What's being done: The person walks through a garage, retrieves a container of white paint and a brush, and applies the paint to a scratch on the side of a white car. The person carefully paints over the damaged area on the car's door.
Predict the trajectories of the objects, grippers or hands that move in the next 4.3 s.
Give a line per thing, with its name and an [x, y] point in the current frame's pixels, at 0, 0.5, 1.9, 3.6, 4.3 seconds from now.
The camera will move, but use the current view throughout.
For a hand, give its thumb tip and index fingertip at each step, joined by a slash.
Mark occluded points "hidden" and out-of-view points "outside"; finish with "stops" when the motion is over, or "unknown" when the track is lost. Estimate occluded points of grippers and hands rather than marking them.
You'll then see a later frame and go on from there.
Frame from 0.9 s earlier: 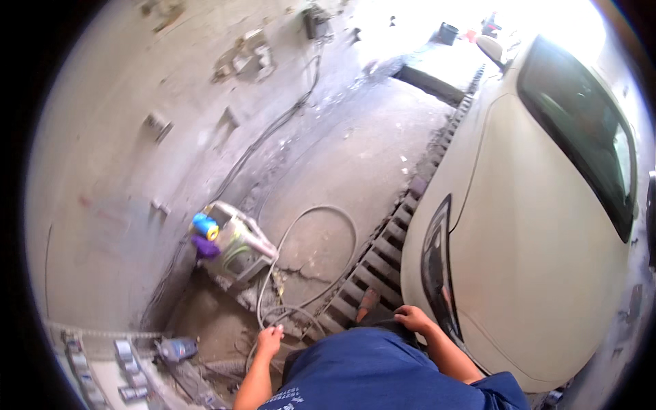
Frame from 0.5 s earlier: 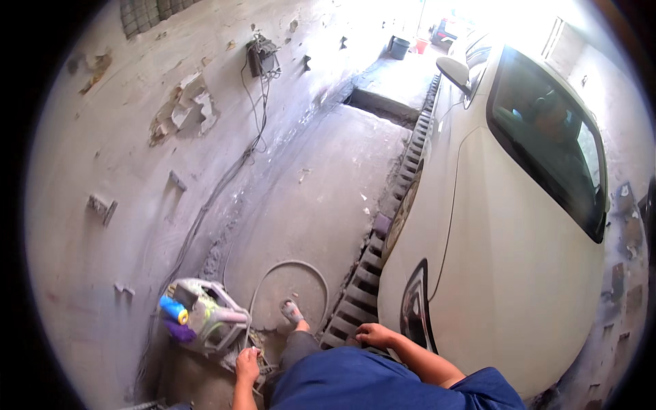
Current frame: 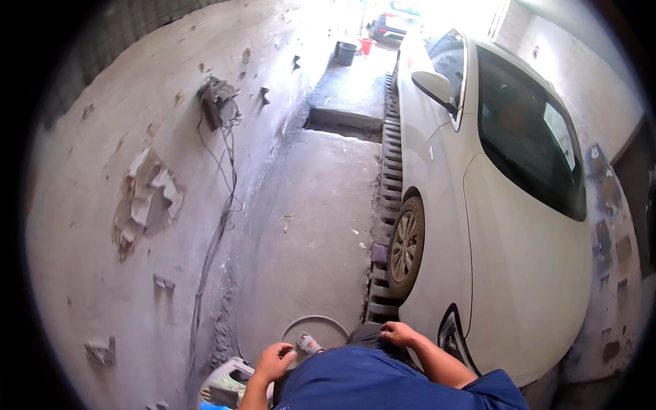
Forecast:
left hand: [294, 353]/[292, 347] [274, 285]/[268, 279] unknown
right hand: [382, 334]/[382, 328] [381, 275]/[382, 275] [369, 116]/[370, 122] [364, 96]/[368, 100] [379, 31]/[380, 28]

